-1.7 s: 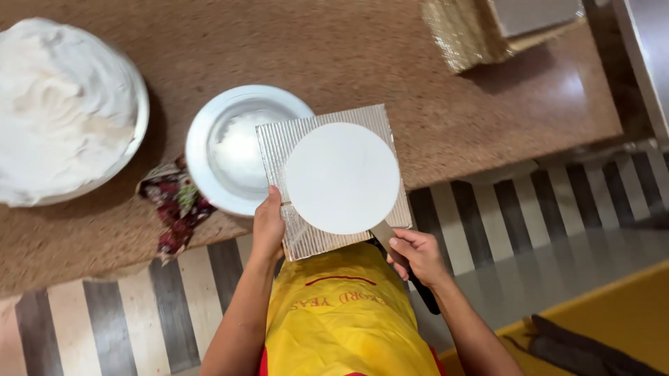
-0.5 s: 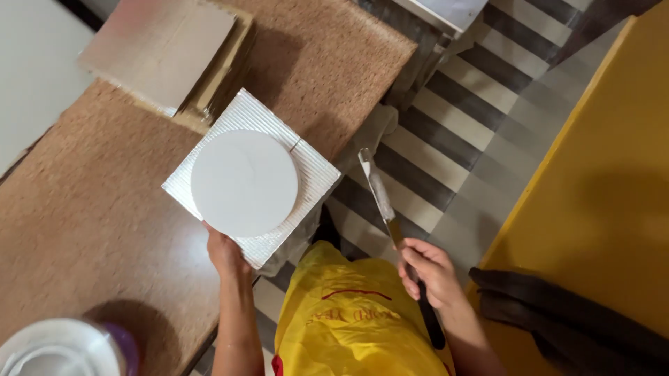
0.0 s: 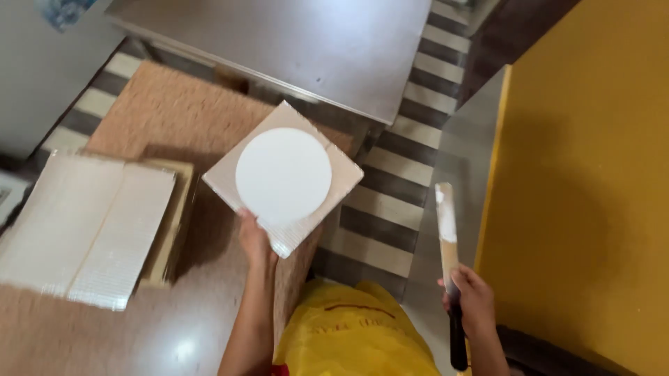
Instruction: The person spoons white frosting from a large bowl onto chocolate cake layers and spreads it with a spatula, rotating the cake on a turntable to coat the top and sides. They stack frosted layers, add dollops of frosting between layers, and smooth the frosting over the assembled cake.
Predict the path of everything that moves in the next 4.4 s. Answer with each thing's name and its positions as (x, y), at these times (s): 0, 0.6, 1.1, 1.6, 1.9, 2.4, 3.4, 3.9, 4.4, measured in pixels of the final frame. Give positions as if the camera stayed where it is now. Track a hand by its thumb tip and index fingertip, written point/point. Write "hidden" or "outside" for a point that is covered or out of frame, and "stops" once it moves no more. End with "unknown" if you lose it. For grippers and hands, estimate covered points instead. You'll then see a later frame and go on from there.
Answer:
white frosted cake on square silver board: (283, 175) (279, 54) (279, 54) hidden hidden hidden hidden hidden hidden
long icing spatula with black handle: (451, 272) (412, 288) (318, 255) outside outside outside outside outside outside
left hand: (242, 210)/(259, 202) (294, 190)/(302, 185) outside outside outside outside outside unknown
right hand: (455, 274)/(448, 271) (419, 299)/(415, 296) (322, 263)/(316, 254) outside outside outside outside outside outside

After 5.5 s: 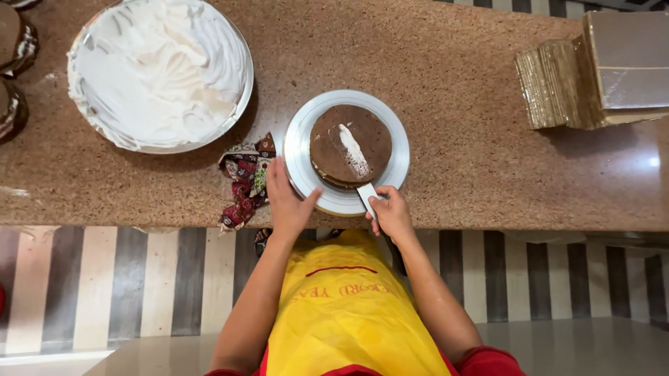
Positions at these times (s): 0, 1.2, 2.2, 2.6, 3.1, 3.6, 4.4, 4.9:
long icing spatula with black handle: (370, 202) (389, 187) (387, 252) (385, 256) (373, 247) (279, 213) (250, 104) (238, 184)
dark red patterned cloth: (246, 180) (246, 180) (246, 180) (246, 180) (234, 194) (238, 203) (234, 183) (234, 183)
left hand: (318, 189)/(274, 158) (268, 169)/(267, 164) (278, 209)/(290, 214) (268, 194)/(271, 193) (200, 196)/(208, 192) (214, 212)/(223, 198) (183, 166)/(174, 155) (208, 180)/(207, 167)
right hand: (371, 198)/(372, 194) (389, 221)/(397, 203) (403, 267)/(396, 258) (403, 267)/(397, 260) (394, 257)/(386, 250) (300, 230)/(293, 217) (244, 111)/(244, 110) (244, 182)/(239, 180)

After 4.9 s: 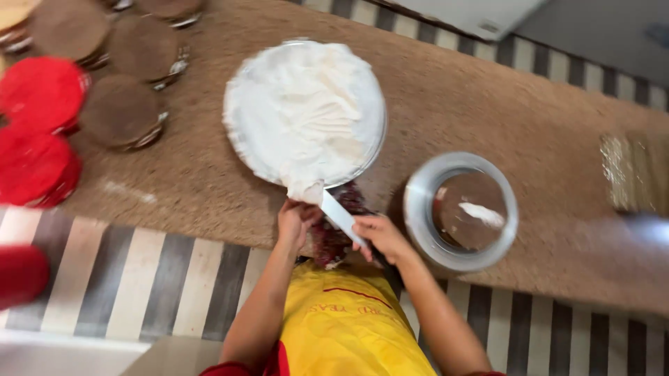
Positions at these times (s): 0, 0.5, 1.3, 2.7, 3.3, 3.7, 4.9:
long icing spatula with black handle: (350, 228) (538, 265) (360, 166) (492, 271) (349, 175) (422, 260) (498, 285)
round chocolate layer cake: (469, 212) (467, 211) (464, 207) (464, 207) (464, 207) (464, 207) (482, 216)
left hand: (308, 212)/(306, 196) (397, 230)/(397, 208) (288, 195)/(279, 180) (284, 207)/(279, 190) (289, 201)/(281, 190) (354, 234)/(361, 223) (403, 233)/(402, 228)
right hand: (358, 228)/(349, 222) (522, 303)/(535, 285) (364, 174)/(347, 160) (496, 292)/(497, 276) (357, 177)/(349, 175) (433, 277)/(426, 262) (498, 315)/(508, 300)

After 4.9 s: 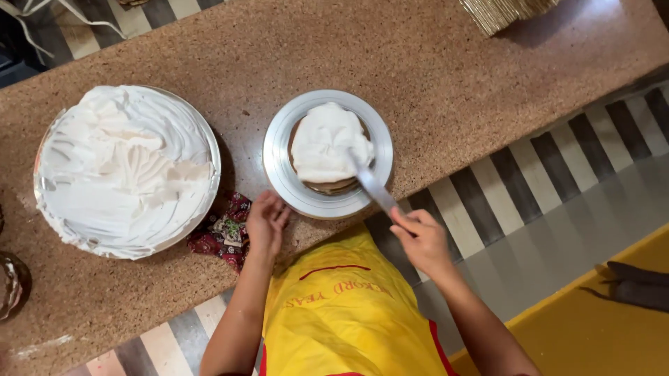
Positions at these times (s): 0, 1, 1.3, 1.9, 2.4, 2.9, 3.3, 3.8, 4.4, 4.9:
long icing spatula with black handle: (385, 198) (380, 200) (380, 195) (376, 196) (372, 193) (370, 188) (323, 214) (262, 175) (244, 202) (322, 115)
round metal cake turntable: (327, 154) (325, 152) (329, 156) (333, 157) (337, 156) (337, 153) (303, 165) (239, 200) (239, 200) (253, 183)
round chocolate layer cake: (330, 147) (327, 146) (331, 151) (335, 150) (340, 149) (340, 149) (306, 159) (243, 184) (243, 184) (260, 177)
left hand: (286, 205)/(290, 197) (265, 187)/(284, 190) (306, 239)/(307, 241) (265, 204)/(270, 215) (277, 203)/(284, 210) (330, 240)/(333, 236) (307, 201)/(308, 186) (216, 220)/(200, 207) (294, 197)/(295, 190) (322, 186)/(329, 177)
right hand: (398, 225)/(398, 207) (398, 223)/(397, 206) (390, 225)/(390, 207) (386, 224)/(386, 205) (382, 222)/(382, 204) (381, 220)/(380, 201) (358, 242)/(344, 224) (275, 185)/(248, 177) (249, 191)/(246, 192) (319, 136)/(320, 127)

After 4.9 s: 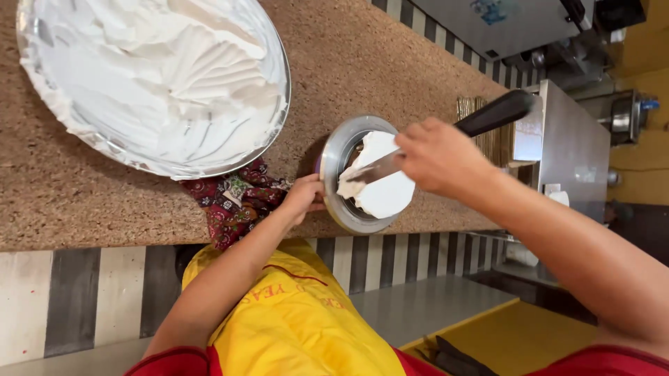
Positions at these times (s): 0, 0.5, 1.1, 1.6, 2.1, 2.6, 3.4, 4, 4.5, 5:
long icing spatula with black handle: (423, 149) (432, 175) (433, 159) (430, 174) (426, 162) (420, 174) (270, 134) (425, 134) (431, 172) (423, 160)
round metal cake turntable: (362, 174) (358, 168) (356, 168) (351, 168) (349, 170) (346, 167) (352, 164) stops
round chocolate layer cake: (378, 174) (375, 169) (372, 170) (369, 170) (367, 171) (364, 166) (366, 159) (373, 158) (371, 165) (368, 164)
left hand: (323, 189)/(332, 183) (324, 186)/(330, 179) (333, 215)/(337, 206) (334, 210)/(334, 199) (340, 211)/(330, 195) (326, 186)/(331, 174) (272, 184)/(263, 169) (320, 190)/(329, 176) (319, 187)/(327, 172) (323, 197)/(325, 183)
right hand: (412, 163)/(411, 155) (418, 184)/(409, 171) (412, 170)/(410, 159) (418, 179)/(406, 168) (412, 172)/(399, 161) (417, 180)/(401, 165) (270, 129)/(265, 128) (410, 151)/(408, 143) (414, 184)/(409, 177) (409, 169)/(397, 159)

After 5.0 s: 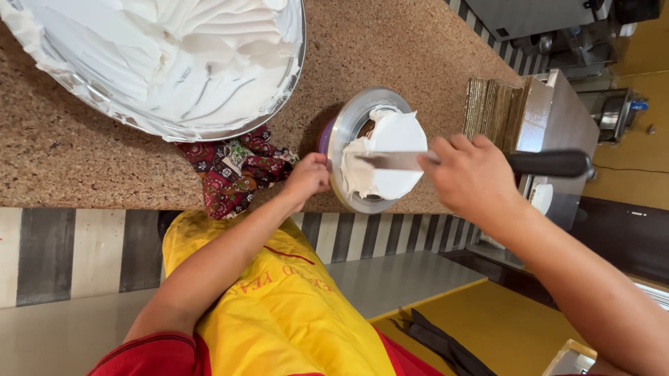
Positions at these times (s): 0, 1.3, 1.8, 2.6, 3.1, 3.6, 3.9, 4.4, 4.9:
long icing spatula with black handle: (455, 162) (442, 184) (451, 153) (442, 173) (441, 173) (397, 179) (266, 155) (293, 215) (362, 226)
round chocolate layer cake: (389, 155) (384, 153) (384, 154) (380, 154) (380, 151) (395, 141) (395, 141) (395, 141) (396, 146)
left hand: (328, 179)/(331, 163) (333, 178)/(336, 168) (332, 174)/(336, 164) (321, 166)/(324, 152) (321, 186)/(324, 174) (224, 152)/(224, 130) (200, 139)/(192, 105) (200, 121)/(206, 111) (264, 182)/(269, 184)
right hand: (437, 170)/(426, 157) (431, 190)/(418, 171) (430, 163)/(424, 151) (419, 180)/(419, 170) (420, 179)/(419, 169) (403, 195)/(398, 177) (273, 178)/(268, 153) (302, 233)/(301, 217) (364, 241)/(369, 225)

